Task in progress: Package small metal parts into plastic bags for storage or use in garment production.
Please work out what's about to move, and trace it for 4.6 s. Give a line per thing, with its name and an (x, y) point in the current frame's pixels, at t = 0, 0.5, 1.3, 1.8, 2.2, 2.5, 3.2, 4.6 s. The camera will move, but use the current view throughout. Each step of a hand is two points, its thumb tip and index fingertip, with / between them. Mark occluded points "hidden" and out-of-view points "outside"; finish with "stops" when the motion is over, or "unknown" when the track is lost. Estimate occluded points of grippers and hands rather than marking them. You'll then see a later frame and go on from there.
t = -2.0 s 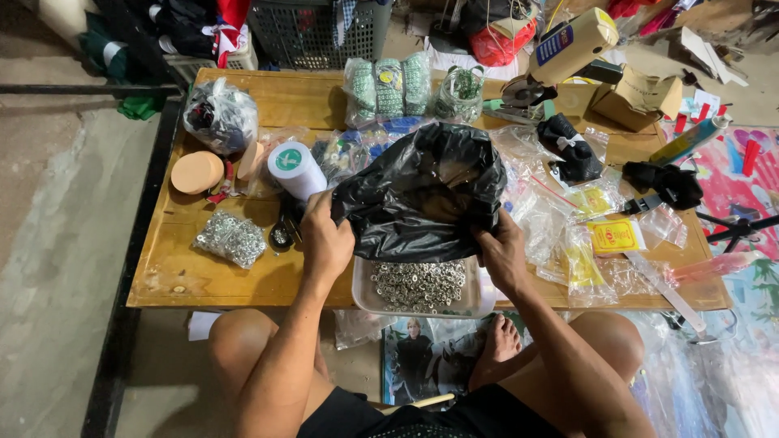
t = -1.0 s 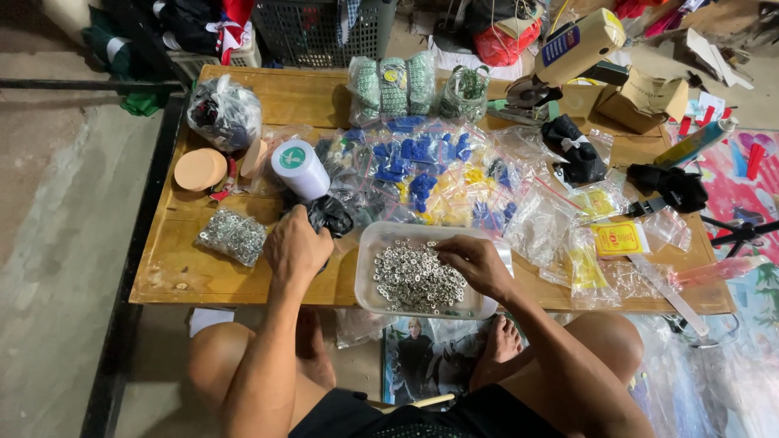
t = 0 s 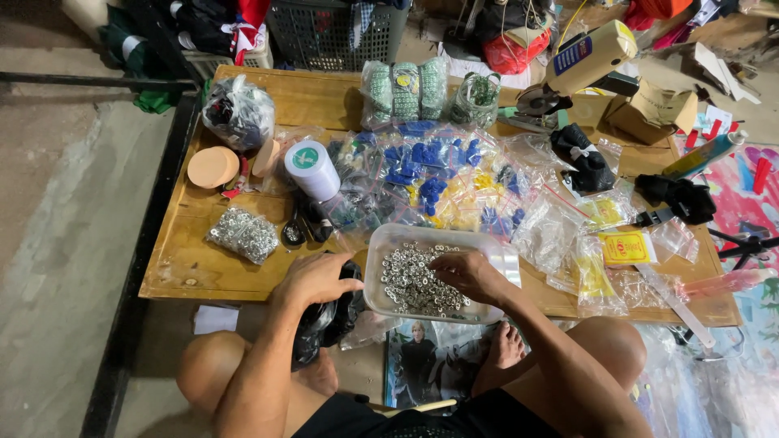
black plastic bag: (329, 319) (337, 322) (378, 370) stops
left hand: (361, 276)/(352, 253) (375, 278)/(359, 281) (374, 273)/(353, 298) (373, 271)/(361, 282) (373, 251)/(369, 248) (378, 240)/(380, 234) (370, 239)/(370, 227) (397, 246)/(392, 238)
right hand: (435, 275)/(430, 270) (429, 308)/(411, 271) (430, 281)/(429, 279) (428, 304)/(411, 269) (432, 275)/(427, 279) (432, 279)/(429, 273) (446, 270)/(435, 258) (513, 262)/(513, 262)

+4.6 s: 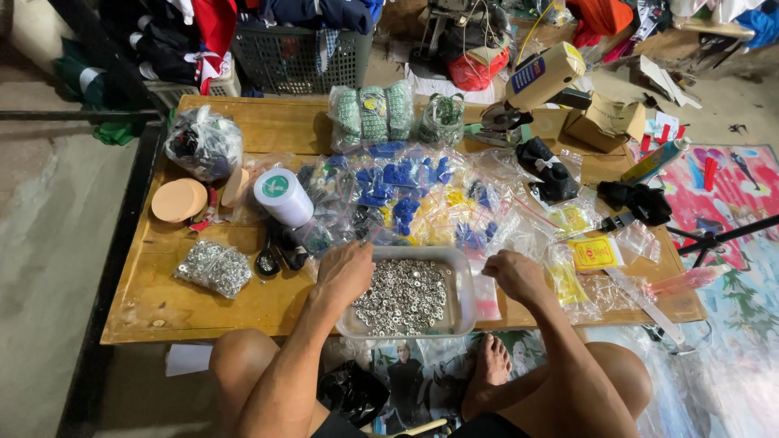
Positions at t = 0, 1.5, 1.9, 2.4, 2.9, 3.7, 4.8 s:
small clear zip bag: (484, 277) (410, 274) (409, 271) (411, 281) (411, 282) (413, 272) (412, 280)
left hand: (372, 266)/(367, 258) (416, 255)/(414, 258) (421, 252)/(410, 256) (426, 271)/(406, 267) (421, 283)/(406, 276) (425, 286)/(425, 266) (427, 294)/(422, 277)
right hand: (486, 272)/(487, 272) (416, 263)/(413, 271) (417, 261)/(415, 264) (418, 271)/(413, 264) (418, 280)/(415, 283) (416, 277)/(411, 275) (424, 287)/(426, 284)

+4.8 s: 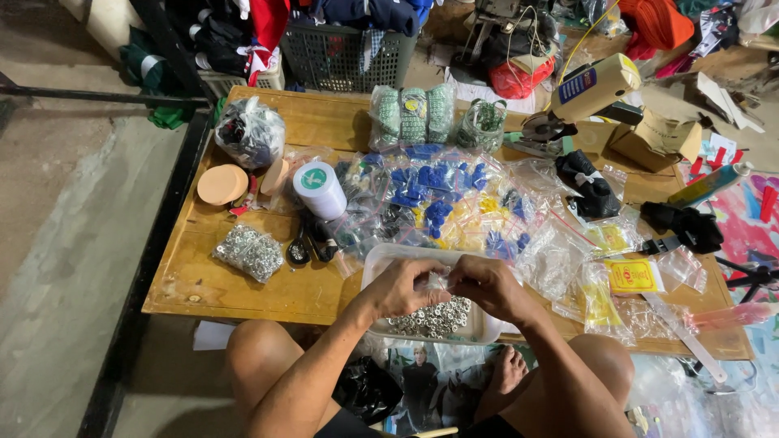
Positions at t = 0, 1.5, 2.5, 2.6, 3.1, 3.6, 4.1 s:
small clear zip bag: (436, 282) (408, 264) (424, 273) (427, 276) (428, 279) (428, 280) (408, 260)
left hand: (451, 297)/(446, 280) (424, 275)/(423, 251) (440, 290)/(436, 267) (441, 290)/(437, 268) (440, 292)/(437, 271) (438, 292)/(436, 269) (422, 272)/(418, 255)
right hand: (448, 290)/(450, 287) (432, 293)/(428, 289) (444, 272)/(438, 264) (440, 270)/(435, 262) (440, 264)/(432, 258) (443, 270)/(431, 268) (435, 284)/(434, 279)

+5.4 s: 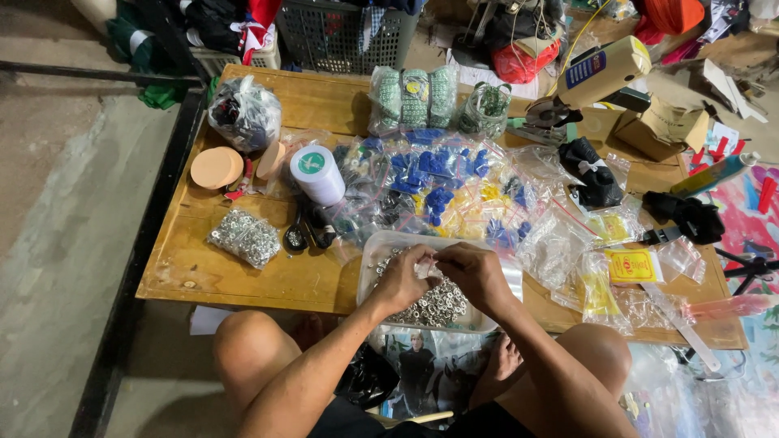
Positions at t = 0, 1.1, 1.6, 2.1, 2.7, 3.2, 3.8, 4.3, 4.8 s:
small clear zip bag: (427, 268) (410, 255) (429, 265) (431, 269) (429, 262) (425, 262) (433, 265) (438, 262) (430, 270)
left hand: (441, 282)/(439, 262) (419, 267)/(418, 247) (436, 281)/(436, 260) (439, 286)/(437, 267) (435, 276)/(434, 260) (435, 272)/(436, 255) (435, 260)/(437, 260) (439, 264)/(442, 263) (426, 259)/(428, 260)
right hand: (438, 265)/(433, 256) (433, 284)/(434, 285) (442, 266)/(439, 260) (435, 268)/(432, 261) (428, 265)/(435, 255) (434, 263)/(433, 267) (436, 267)/(436, 255) stops

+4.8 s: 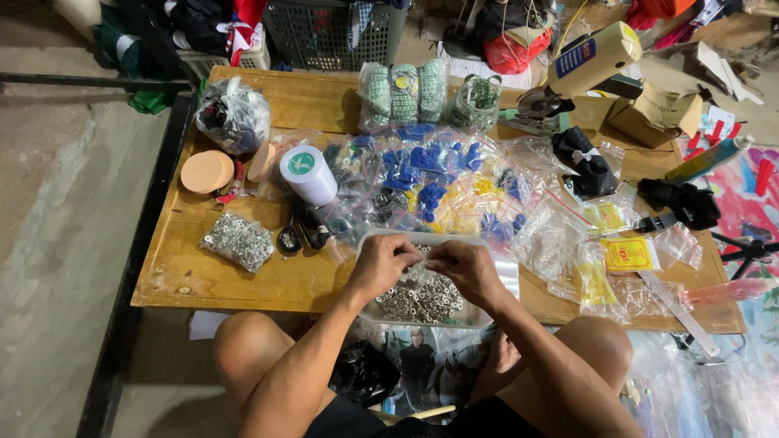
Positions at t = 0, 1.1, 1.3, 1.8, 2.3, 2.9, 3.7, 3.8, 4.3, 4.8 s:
small clear zip bag: (420, 266) hidden hidden hidden hidden hidden (335, 258) stops
small clear zip bag: hidden hidden hidden hidden hidden hidden (503, 274) (503, 268) (445, 244) (429, 260)
left hand: (416, 256)/(418, 257) (374, 207)/(374, 192) (387, 214)/(386, 201) (368, 216)/(365, 210) (371, 206)/(367, 202) (394, 226)/(391, 217) (398, 229)/(396, 222) (398, 230)/(397, 223) (455, 266)/(438, 247) (426, 250)/(423, 256)
right hand: (427, 265)/(428, 255) (486, 242)/(482, 238) (496, 252)/(495, 249) (501, 273)/(504, 262) (489, 250)/(489, 248) (505, 262)/(506, 262) (501, 270)/(502, 269) (507, 263)/(508, 264) (464, 238)/(467, 251) (431, 256)/(431, 251)

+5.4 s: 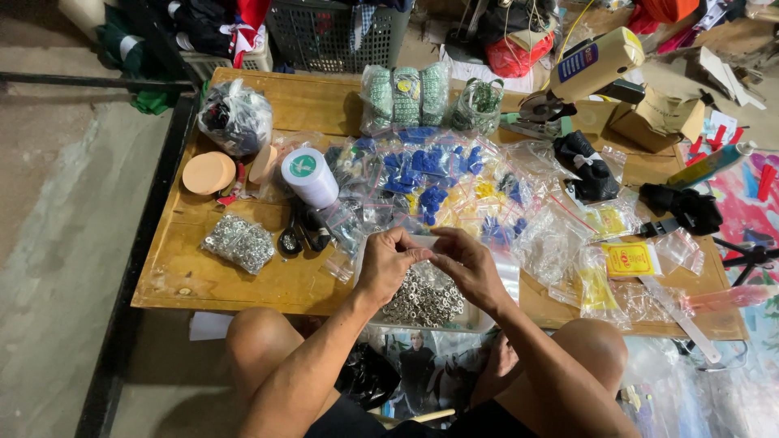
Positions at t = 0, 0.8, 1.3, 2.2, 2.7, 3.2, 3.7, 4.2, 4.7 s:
small clear zip bag: (425, 262) (430, 288) (423, 286) (430, 272) (422, 269) (396, 249) (403, 262) (427, 274) (421, 272)
left hand: (437, 249)/(423, 252) (449, 276)/(429, 270) (436, 273)/(422, 266) (422, 291)/(428, 265) (443, 282)/(438, 267) (410, 256)/(411, 243) (419, 272)/(418, 251) (445, 292)/(442, 267) (434, 286)/(434, 264)
right hand: (430, 258)/(430, 239) (436, 273)/(436, 261) (433, 277)/(438, 273) (432, 277)/(428, 277) (434, 268)/(426, 267) (439, 272)/(437, 266) (423, 291)/(426, 294) (434, 261)/(428, 254) (433, 266)/(427, 259)

